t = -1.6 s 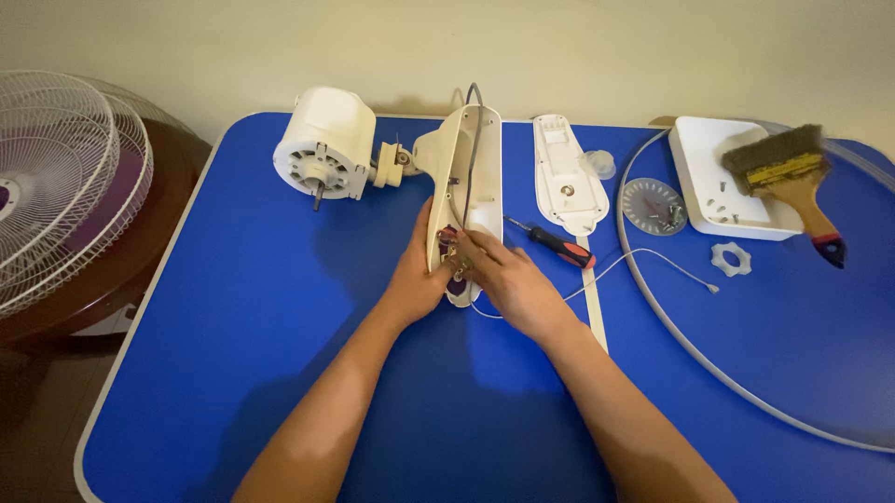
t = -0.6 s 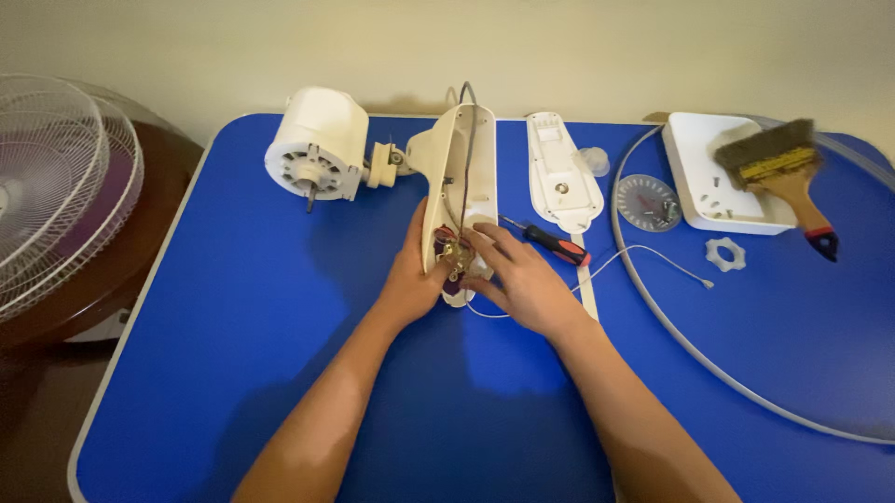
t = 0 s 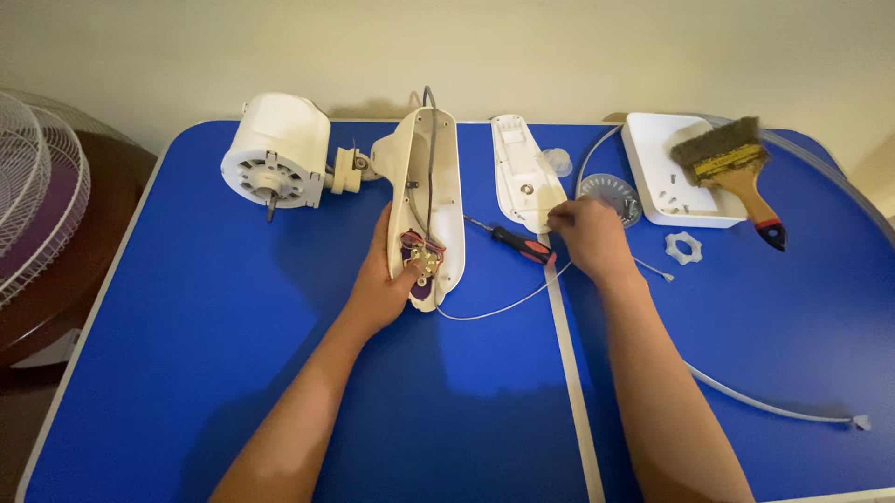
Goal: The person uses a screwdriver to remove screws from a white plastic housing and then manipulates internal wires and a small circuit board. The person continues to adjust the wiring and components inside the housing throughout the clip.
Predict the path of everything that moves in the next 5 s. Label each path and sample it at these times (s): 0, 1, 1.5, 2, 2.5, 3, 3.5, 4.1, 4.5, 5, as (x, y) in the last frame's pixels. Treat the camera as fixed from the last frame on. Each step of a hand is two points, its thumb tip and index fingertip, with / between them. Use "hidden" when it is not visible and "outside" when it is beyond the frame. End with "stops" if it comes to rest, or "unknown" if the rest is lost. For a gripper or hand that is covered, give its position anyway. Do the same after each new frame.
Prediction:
black and red screwdriver: (516, 243) (516, 243) (516, 243) (516, 243) (516, 243) (516, 243) (516, 243) (516, 243) (516, 246) (583, 218)
right hand: (553, 223)/(554, 215) (426, 279)/(420, 265) (443, 270)/(436, 272) (446, 260)/(437, 262) (442, 267)/(441, 262) (431, 280)/(422, 267) (440, 284)/(423, 266) (469, 260)/(460, 246) (520, 266)/(532, 247) (606, 205)/(607, 205)

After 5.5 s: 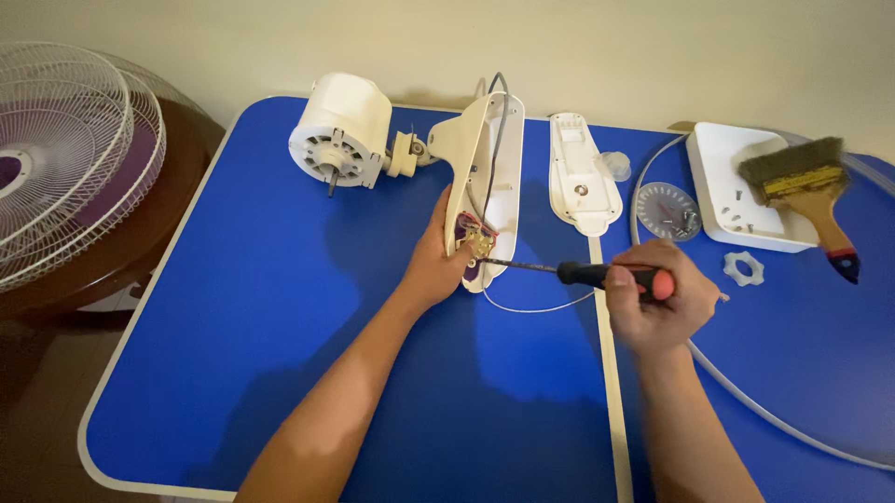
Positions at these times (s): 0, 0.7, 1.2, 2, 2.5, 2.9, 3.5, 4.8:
black and red screwdriver: (590, 274) (575, 275) (568, 275) (575, 273) (654, 235) (656, 236) (638, 237) (624, 282)
right hand: (618, 259)/(628, 260) (592, 263)/(605, 262) (585, 267)/(599, 265) (600, 261)/(611, 262) (702, 217)/(691, 227) (699, 214)/(687, 230) (677, 226)/(663, 235) (524, 227)/(533, 222)

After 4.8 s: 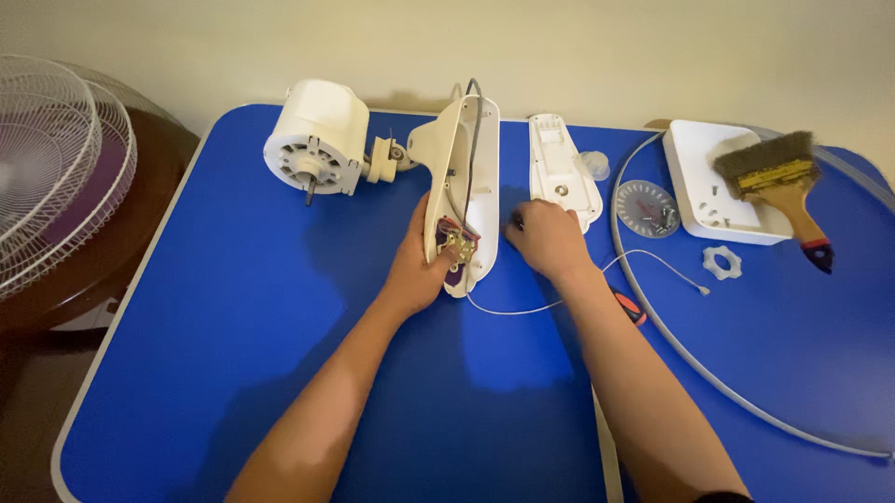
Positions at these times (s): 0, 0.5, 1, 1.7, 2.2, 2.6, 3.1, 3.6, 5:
right hand: (509, 229)/(519, 224) (507, 206)/(508, 199) (487, 252)/(483, 254) (493, 250)/(488, 252) (498, 247)/(490, 249) (499, 249)/(491, 248) (498, 250)/(491, 251) (500, 251)/(496, 252) (476, 272)/(463, 254)

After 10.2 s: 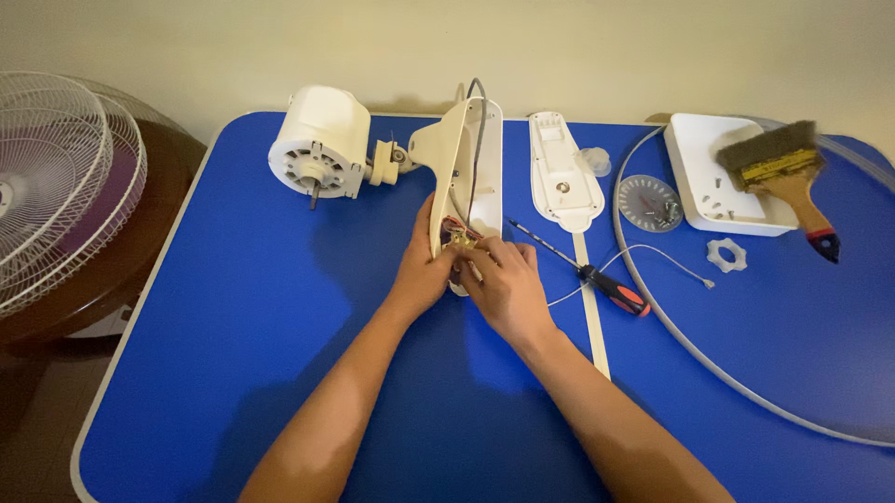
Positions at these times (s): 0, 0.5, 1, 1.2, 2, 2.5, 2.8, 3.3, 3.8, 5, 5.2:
black and red screwdriver: (593, 278) (593, 278) (593, 278) (593, 278) (598, 251) (612, 243) (541, 231) (524, 234) (521, 245) (506, 250) (506, 250)
right hand: (463, 270)/(462, 253) (460, 267)/(462, 254) (462, 267)/(463, 255) (461, 268)/(467, 254) (612, 270)/(621, 255) (645, 215)/(647, 211) (544, 218)/(557, 209) (516, 227)/(535, 210) (516, 252)/(531, 225) (525, 234)/(518, 196) (521, 246)/(528, 211)

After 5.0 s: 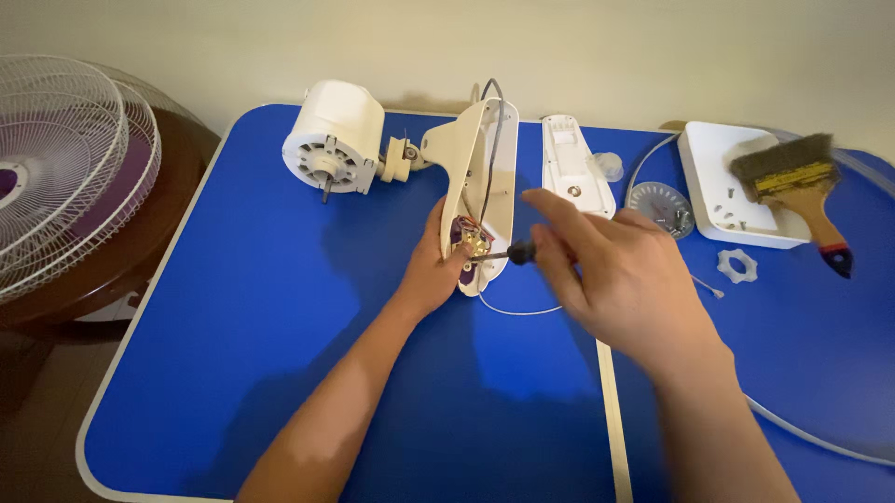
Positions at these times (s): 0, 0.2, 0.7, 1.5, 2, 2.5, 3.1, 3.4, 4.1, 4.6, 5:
white plastic fan housing with motor: (478, 189) (480, 190) (479, 191) (480, 191) (478, 191) (479, 190) (475, 188) (460, 184) stops
black and red screwdriver: (523, 253) (523, 253) (510, 252) (519, 250) (512, 254) (506, 267) (597, 224) (589, 223) (524, 255) hidden hidden
small switch board with wires: (474, 245) (475, 244) (476, 245) (475, 243) (475, 245) (475, 244) (472, 243) (460, 240) (450, 237) stops
left hand: (468, 247)/(454, 195) (468, 245)/(453, 194) (469, 245)/(455, 194) (467, 246)/(453, 194) (468, 245)/(454, 195) (465, 246)/(452, 197) (463, 240)/(449, 196) (438, 229)/(431, 196) (427, 234)/(426, 196) (442, 245)/(431, 195) (443, 242)/(431, 193)
right hand: (542, 237)/(536, 199) (537, 249)/(545, 215) (511, 261)/(527, 242) (522, 251)/(540, 219) (507, 262)/(529, 241) (505, 273)/(530, 269) (642, 214)/(635, 208) (607, 235)/(610, 221) (528, 279)/(531, 255) (454, 263)/(457, 249) (447, 260)/(449, 251)

